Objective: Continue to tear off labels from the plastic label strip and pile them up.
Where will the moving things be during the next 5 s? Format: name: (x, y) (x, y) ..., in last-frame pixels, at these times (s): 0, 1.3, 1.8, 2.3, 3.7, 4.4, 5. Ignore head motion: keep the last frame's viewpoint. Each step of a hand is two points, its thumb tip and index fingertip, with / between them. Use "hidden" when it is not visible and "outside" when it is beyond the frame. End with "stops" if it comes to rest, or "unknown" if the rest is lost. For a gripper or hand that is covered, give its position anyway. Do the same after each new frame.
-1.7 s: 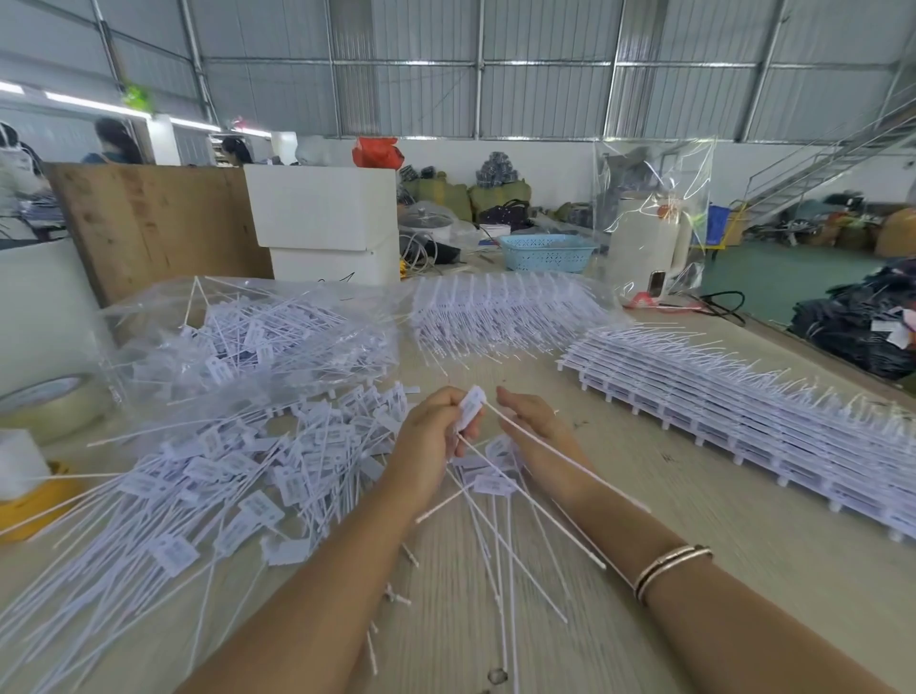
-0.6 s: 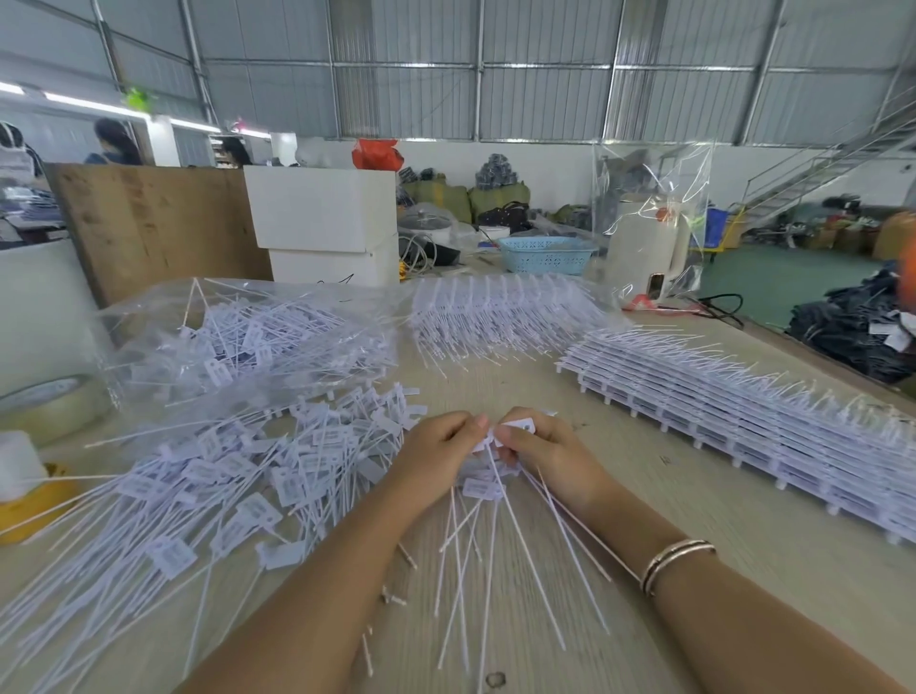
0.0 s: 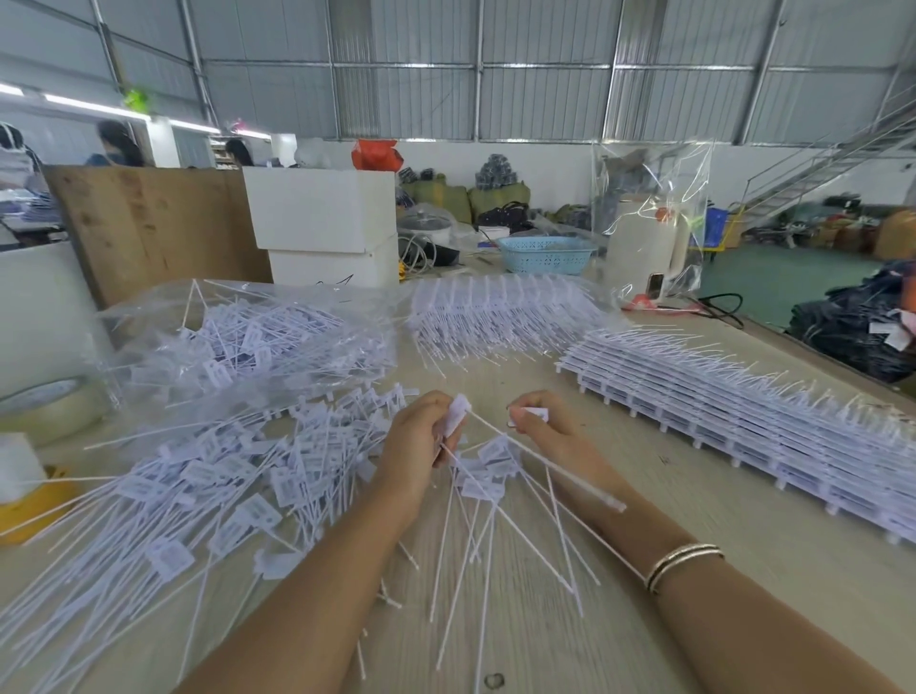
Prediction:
white plastic label strip: (454, 418) (480, 426) (449, 401) hidden hidden hidden hidden
bunch of white plastic labels: (485, 481) (485, 481) (485, 481) (485, 481) (562, 426) (479, 425) (418, 411)
left hand: (446, 405)/(454, 430) (477, 403)/(481, 435) (450, 380)/(463, 399) (460, 408)/(450, 413) (463, 437)/(461, 439) (447, 421)/(445, 427) (486, 427)/(485, 413)
right hand: (510, 411)/(505, 417) (482, 418)/(482, 442) (527, 386)/(504, 389) (533, 406)/(532, 437) (549, 430)/(553, 408) (497, 444)/(485, 413) (491, 423)/(487, 425)

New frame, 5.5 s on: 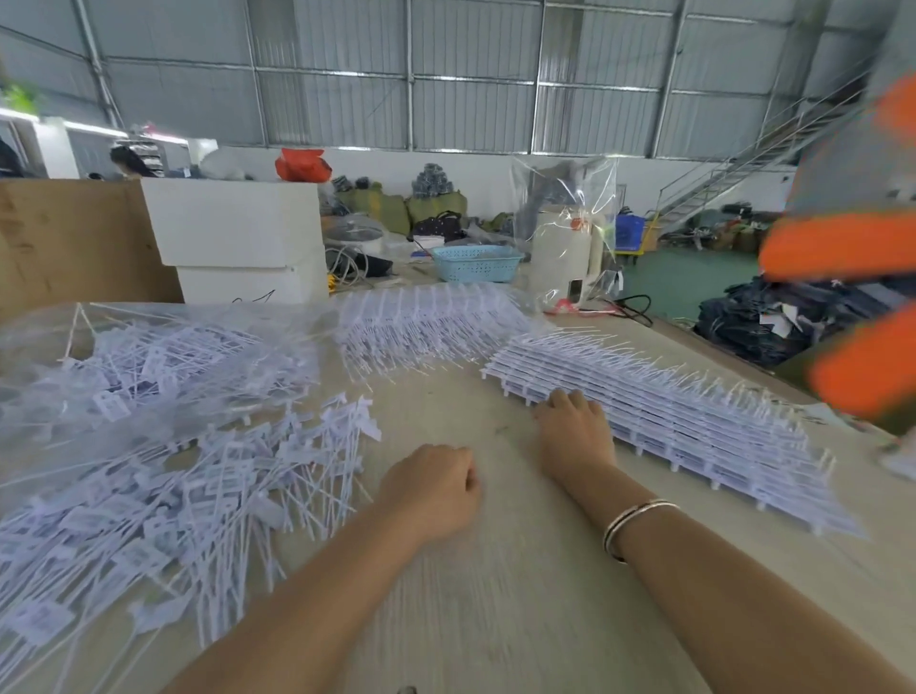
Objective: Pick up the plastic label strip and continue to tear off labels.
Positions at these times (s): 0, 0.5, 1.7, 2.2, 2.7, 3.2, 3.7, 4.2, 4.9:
white plastic label strip: (630, 432) (618, 424) (347, 393) (383, 366) (369, 440) (362, 453) (334, 435) (339, 448) (338, 456)
left hand: (472, 474)/(470, 479) (507, 443)/(512, 454) (397, 327)/(421, 339) (434, 339)/(423, 375) (427, 411)/(421, 431) (420, 429)/(388, 468) (369, 402)/(367, 447) (380, 428)/(398, 425) (404, 424)/(392, 465)
right hand: (548, 422)/(537, 408) (561, 394)/(556, 390) (551, 331)/(521, 345) (549, 349)/(499, 369) (444, 425)/(458, 437) (416, 461)/(428, 480) (428, 417)/(427, 443) (418, 420)/(419, 454) (407, 447)/(406, 470)

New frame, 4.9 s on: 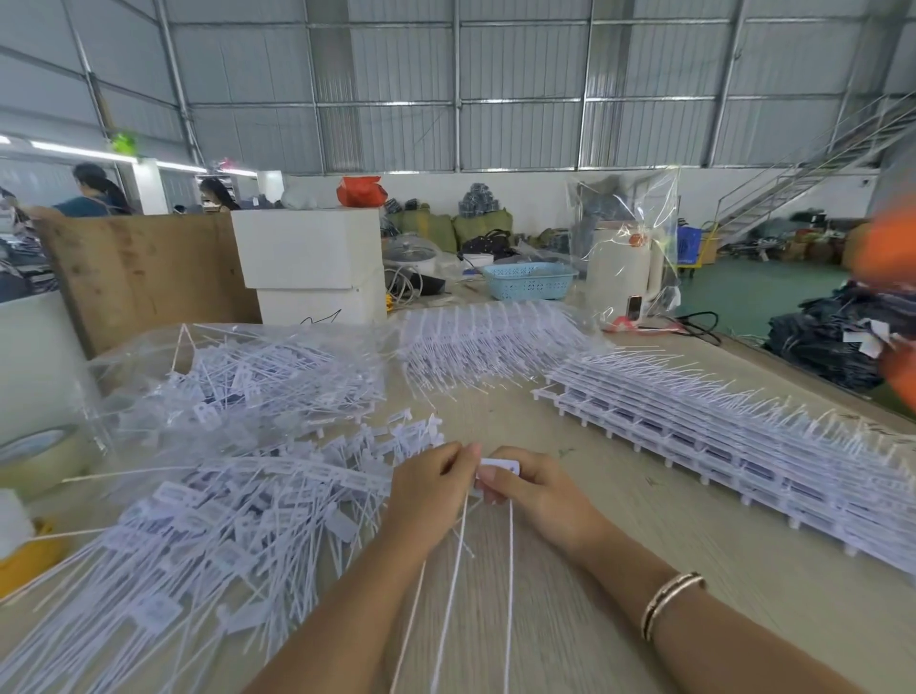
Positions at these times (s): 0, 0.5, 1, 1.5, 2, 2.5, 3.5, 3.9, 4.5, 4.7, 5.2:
white plastic label strip: (415, 472) (414, 453) (416, 472) (416, 466) (416, 454) (416, 463) (428, 462) (427, 451) (433, 461) stops
left hand: (474, 443)/(464, 483) (433, 413)/(447, 458) (462, 453)/(468, 415) (465, 438)/(455, 478) (435, 418)/(445, 460) (449, 423)/(460, 418) (463, 437)/(455, 475) (439, 420)/(440, 459) (461, 423)/(476, 427) (465, 429)/(466, 458) (467, 432)/(464, 468)
right hand: (478, 467)/(479, 490) (510, 430)/(495, 450) (484, 450)/(482, 482) (489, 459)/(487, 482) (494, 441)/(486, 458) (497, 437)/(500, 410) (477, 455)/(481, 484) (506, 431)/(509, 458) (486, 452)/(483, 484) (506, 442)/(497, 469) (481, 453)/(474, 466)

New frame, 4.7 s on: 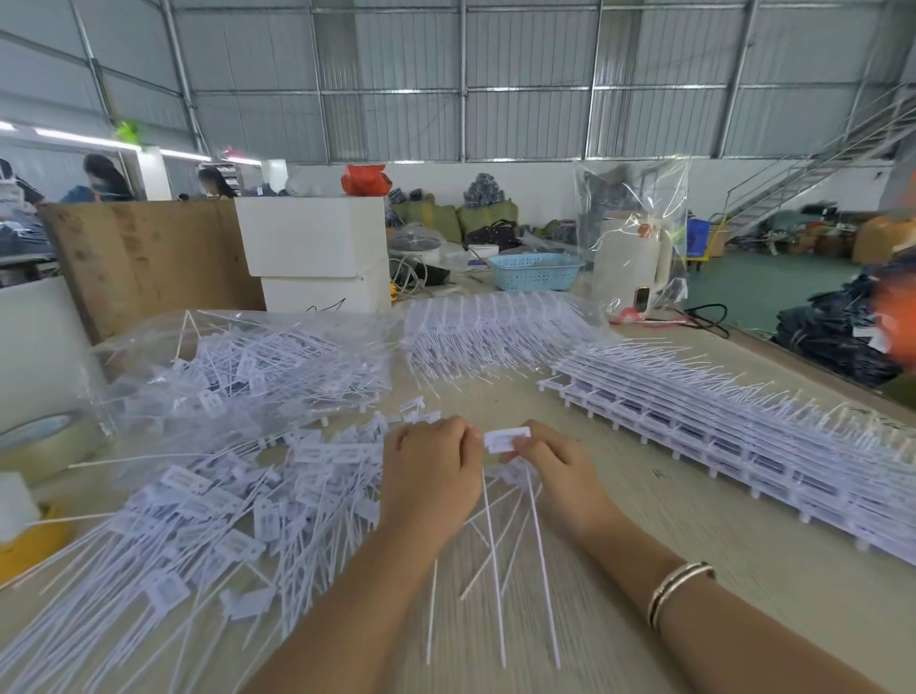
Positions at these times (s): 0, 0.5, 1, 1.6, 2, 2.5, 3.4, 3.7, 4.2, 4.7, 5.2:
white plastic label strip: (437, 448) (442, 451) (446, 450) (465, 436) (459, 451) (448, 436) (480, 430) (476, 443) (461, 436) (469, 439) (483, 446)
left hand: (471, 418)/(471, 447) (472, 422)/(469, 458) (469, 417)/(477, 436) (467, 419)/(472, 429) (463, 420)/(461, 460) (443, 409)/(453, 448) (462, 415)/(479, 420) (481, 420)/(474, 456) (454, 410)/(465, 445) (459, 435)/(473, 457) (467, 426)/(465, 462)
right hand: (512, 432)/(502, 459) (486, 443)/(480, 456) (517, 429)/(525, 411) (523, 426)/(520, 449) (489, 448)/(490, 472) (510, 422)/(496, 437) (531, 419)/(516, 444) (493, 441)/(495, 460) (503, 423)/(489, 437) (522, 419)/(525, 397) (505, 432)/(506, 455)

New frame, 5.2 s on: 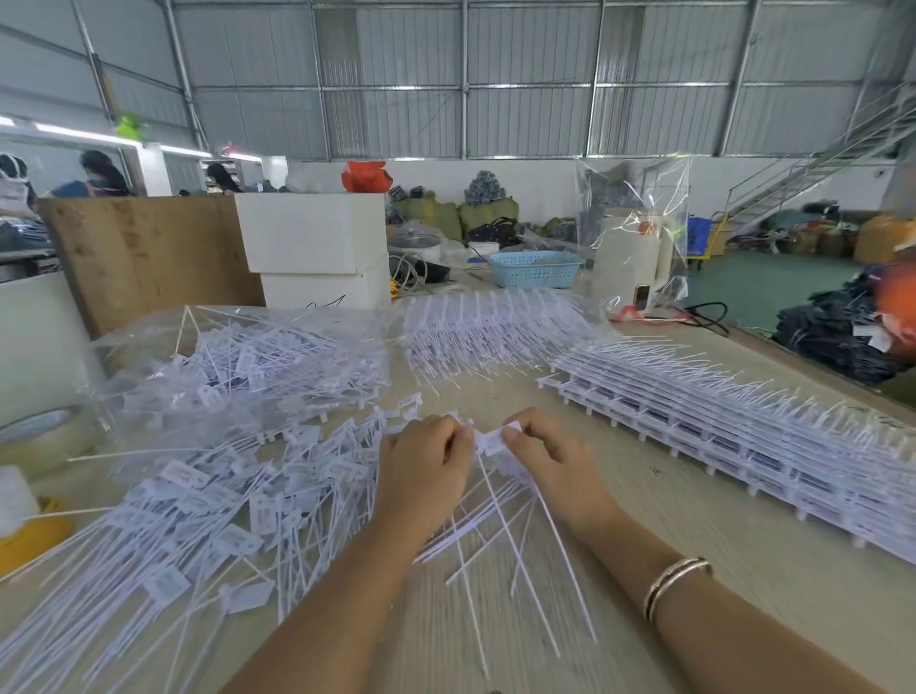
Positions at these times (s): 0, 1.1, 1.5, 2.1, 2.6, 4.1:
white plastic label strip: (481, 442) (465, 441) (482, 444) (488, 453) (461, 430) hidden
bunch of white plastic labels: (507, 479) (507, 479) (507, 479) (507, 479) (507, 479) (500, 401)
left hand: (465, 422)/(463, 459) (453, 439)/(449, 459) (475, 424)/(480, 409) (481, 423)/(484, 463) (443, 400)/(458, 421) (467, 453)/(468, 396)
right hand: (503, 428)/(504, 451) (531, 426)/(536, 403) (482, 436)/(489, 462) (480, 448)/(482, 472) (515, 409)/(513, 439) (612, 404)/(586, 401)

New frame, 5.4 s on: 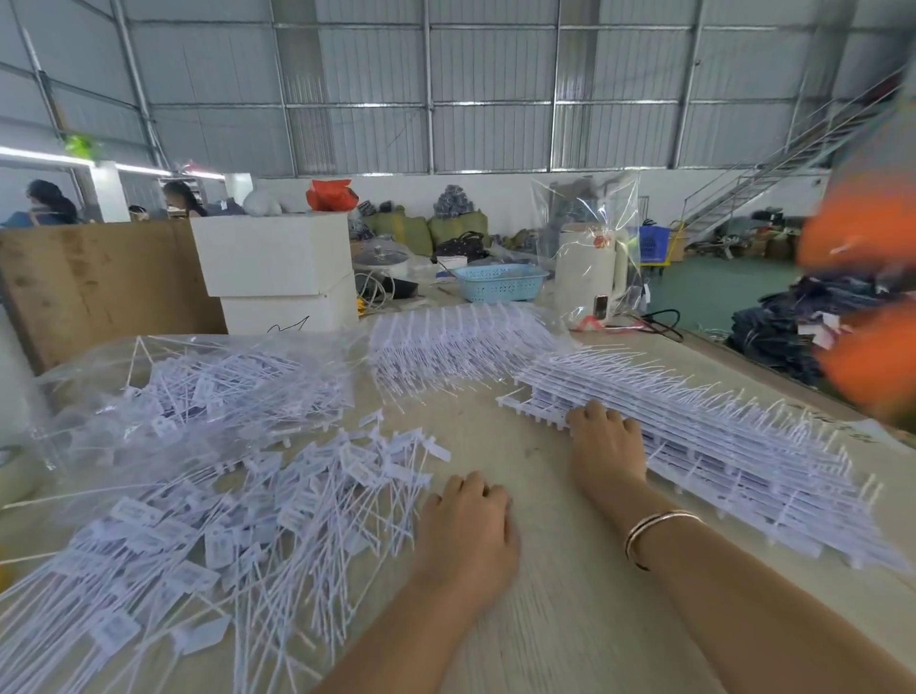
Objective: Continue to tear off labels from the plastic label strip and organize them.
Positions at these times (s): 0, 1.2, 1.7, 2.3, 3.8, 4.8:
white plastic label strip: (644, 455) (494, 442) (401, 480) (399, 415) (381, 540) (361, 541)
left hand: (510, 500)/(505, 491) (461, 417)/(468, 417) (395, 362)/(400, 379) (479, 387)/(461, 401) (459, 428)/(472, 464) (449, 455)/(448, 496)
right hand: (584, 434)/(571, 414) (554, 444)/(546, 439) (579, 459)/(572, 460) (516, 406)/(489, 428) (495, 422)/(494, 439) (467, 472)/(476, 490)

